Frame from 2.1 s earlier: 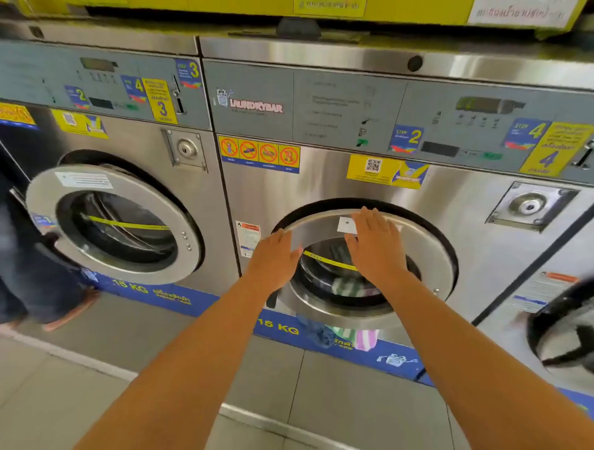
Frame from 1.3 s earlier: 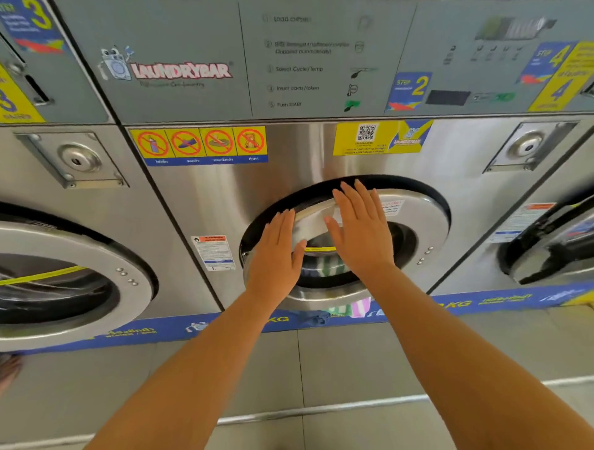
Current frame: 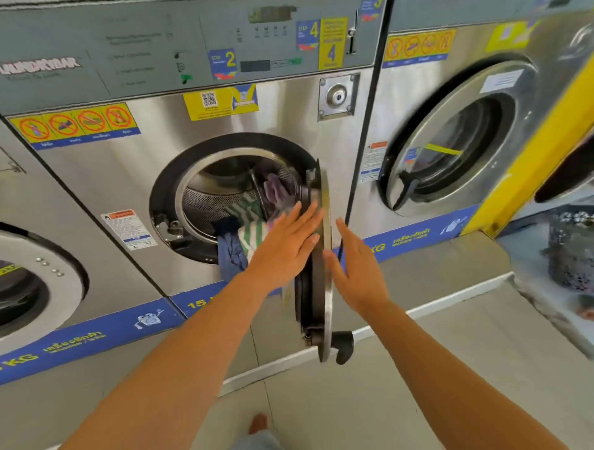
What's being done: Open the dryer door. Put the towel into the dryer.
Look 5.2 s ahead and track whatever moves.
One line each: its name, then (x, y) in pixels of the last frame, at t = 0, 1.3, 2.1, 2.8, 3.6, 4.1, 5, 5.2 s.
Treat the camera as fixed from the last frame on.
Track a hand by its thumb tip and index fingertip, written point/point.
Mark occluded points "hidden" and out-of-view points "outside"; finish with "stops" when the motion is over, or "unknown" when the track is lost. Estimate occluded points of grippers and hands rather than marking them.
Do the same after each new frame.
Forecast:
round steel dryer door with glass window: (317, 263) (382, 215) (389, 255) stops
blue cloth: (230, 249) (230, 249) (230, 249) (230, 249) (234, 234) (233, 226) (224, 207) (223, 200)
green and white striped towel: (249, 225) (249, 225) (249, 225) (249, 225) (249, 225) (250, 220) (247, 196) (235, 184)
left hand: (316, 235)/(320, 207) (392, 187)/(396, 158) (317, 220)/(309, 198) (243, 250)/(236, 239) (238, 260)/(232, 241) (221, 236)/(222, 230) (201, 206)/(198, 204) (200, 199)/(195, 191)
right hand: (325, 250)/(337, 219) (418, 195)/(453, 180) (347, 210)/(359, 185) (266, 250)/(269, 237) (258, 242)/(257, 230) (262, 238)/(261, 230) (255, 181)/(253, 175) (245, 175)/(240, 165)

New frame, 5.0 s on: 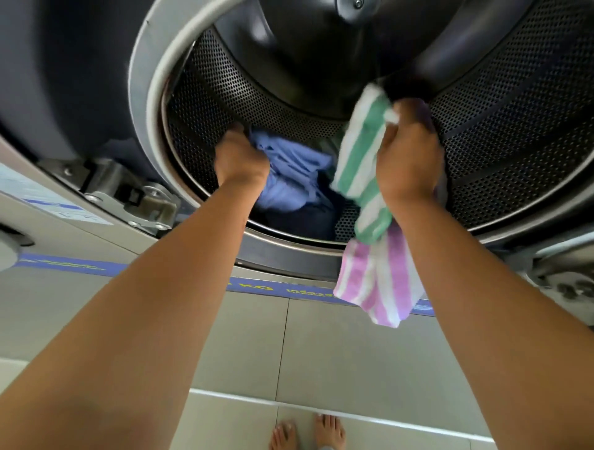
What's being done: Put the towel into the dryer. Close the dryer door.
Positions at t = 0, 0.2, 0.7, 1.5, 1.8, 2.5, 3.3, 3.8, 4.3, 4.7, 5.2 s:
blue cloth: (292, 181) (294, 167) (279, 182) (279, 182) (279, 182) (292, 188) (295, 196) (284, 181) (290, 184) stops
green and white striped towel: (364, 162) (346, 116) (339, 191) (339, 191) (339, 191) (339, 191) (342, 164) (342, 150) (338, 154) (340, 153) (351, 159)
purple and white striped towel: (385, 264) (385, 264) (399, 220) (372, 194) (371, 166) (382, 165) (428, 161) stops
left hand: (249, 145)/(246, 135) (249, 128)/(243, 104) (340, 227)/(330, 193) (333, 179)/(332, 153) (307, 180)/(300, 148) (286, 214)/(293, 188) (285, 207)/(300, 170) (260, 172)/(252, 150) (296, 212)/(283, 167) (304, 204)/(292, 166) (300, 261)/(285, 204)
right hand: (398, 121)/(400, 101) (378, 94)/(378, 61) (403, 217)/(407, 206) (399, 160)/(415, 132) (376, 188)/(368, 159) (386, 178)/(374, 164) (328, 215)/(319, 172) (358, 164)/(352, 143) (330, 180)/(338, 151) (338, 185)/(346, 159) (380, 268)/(394, 223)

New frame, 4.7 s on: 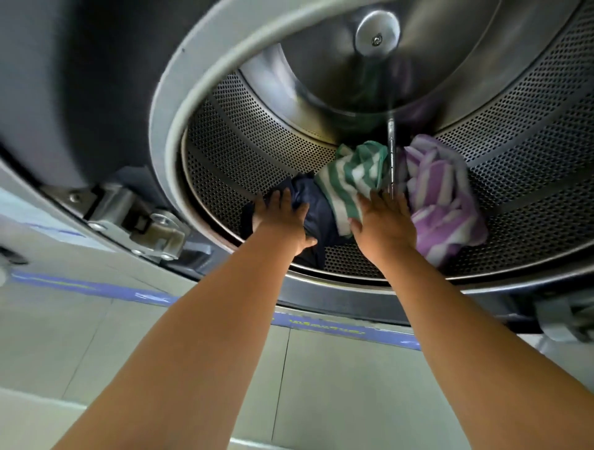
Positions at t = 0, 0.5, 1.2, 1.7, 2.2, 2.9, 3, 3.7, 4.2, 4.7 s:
green and white striped towel: (354, 184) (365, 190) (365, 190) (365, 190) (365, 190) (365, 190) (365, 190) hidden hidden hidden
left hand: (315, 234)/(304, 195) (319, 306)/(303, 240) unknown
right hand: (351, 216)/(360, 190) (409, 318)/(422, 266) unknown

